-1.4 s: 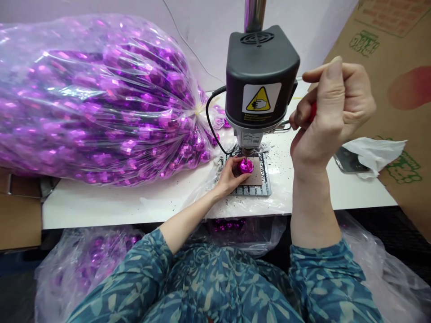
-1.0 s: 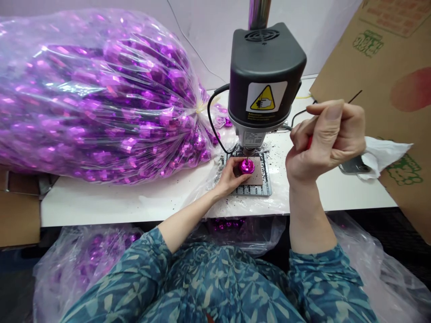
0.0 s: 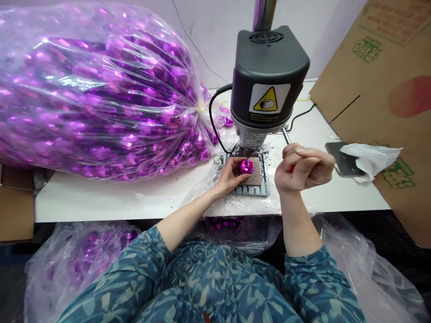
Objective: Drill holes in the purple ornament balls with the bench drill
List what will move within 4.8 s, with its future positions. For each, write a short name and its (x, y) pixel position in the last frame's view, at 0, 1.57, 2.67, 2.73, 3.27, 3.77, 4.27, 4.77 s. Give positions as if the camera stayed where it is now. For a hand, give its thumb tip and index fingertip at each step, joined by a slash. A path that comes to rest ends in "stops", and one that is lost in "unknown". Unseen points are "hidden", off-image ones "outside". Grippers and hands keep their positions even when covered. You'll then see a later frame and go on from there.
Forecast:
drill feed lever with red knob: (288, 141) (296, 123) (299, 124) (300, 124) (299, 125) (294, 132) (292, 136) (289, 140)
left hand: (252, 174)/(244, 161) (229, 139)/(227, 133) (242, 164)/(234, 156) (243, 165)/(235, 156) (250, 174)/(243, 160) stops
right hand: (315, 155)/(298, 148) (351, 62)/(312, 84) (354, 65)/(311, 88) (355, 66)/(312, 88) (353, 67)/(309, 90) (338, 113)/(307, 121) (327, 137)/(304, 135) (309, 159)/(297, 151)

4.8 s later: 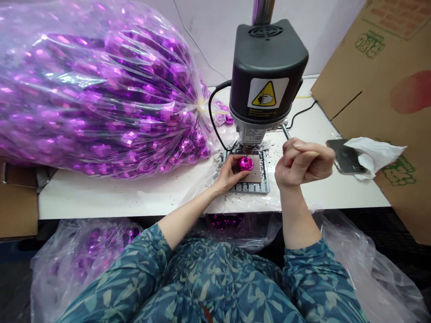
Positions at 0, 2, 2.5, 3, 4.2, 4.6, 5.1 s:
drill feed lever with red knob: (288, 136) (298, 111) (298, 118) (301, 121) (297, 127) (292, 130) (289, 135)
purple ornament ball: hidden (224, 138) (233, 163) (236, 159) (246, 164) stops
left hand: (251, 172)/(243, 158) (227, 143)/(227, 133) (229, 159)/(230, 159) (236, 159)/(232, 151) (250, 173)/(244, 157) stops
right hand: (307, 155)/(295, 148) (352, 51)/(313, 77) (353, 53)/(312, 80) (366, 54)/(312, 84) (339, 105)/(308, 118) (326, 135)/(302, 134) (308, 157)/(293, 148)

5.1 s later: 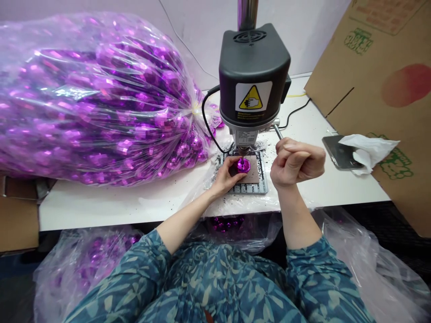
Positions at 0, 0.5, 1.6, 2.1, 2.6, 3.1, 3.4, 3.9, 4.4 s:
drill feed lever with red knob: (279, 135) (284, 123) (285, 122) (283, 123) (286, 123) (286, 124) (285, 122) (280, 128) (277, 133)
purple ornament ball: (243, 166) (236, 188) hidden hidden hidden hidden hidden hidden hidden
purple ornament ball: hidden hidden hidden (229, 166) (239, 165) (242, 167) stops
left hand: (248, 174)/(241, 159) (239, 198)/(239, 185) (215, 145)/(221, 136) (224, 162)/(226, 158) (241, 167)/(238, 157) (245, 172)/(241, 159) stops
right hand: (299, 156)/(284, 148) (328, 61)/(293, 88) (332, 68)/(296, 92) (330, 70)/(294, 94) (336, 69)/(295, 95) (333, 72)/(294, 96) (327, 58)/(294, 85) (319, 111)/(291, 120) (306, 141)/(289, 137)

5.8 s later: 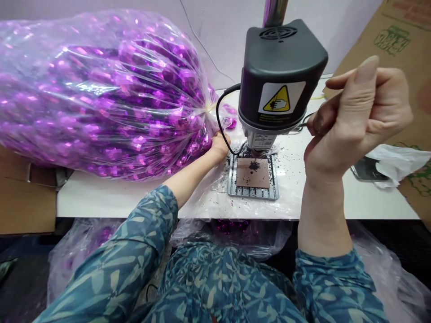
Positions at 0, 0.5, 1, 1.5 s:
purple ornament ball: hidden (219, 160) (239, 165) (248, 165)
left hand: (227, 142)/(227, 138) (222, 163)/(219, 154) (238, 161)/(237, 158) (254, 171)/(243, 158)
right hand: (372, 66)/(323, 89) (375, 68)/(327, 91) (376, 71)/(324, 93) (376, 75)/(323, 96)

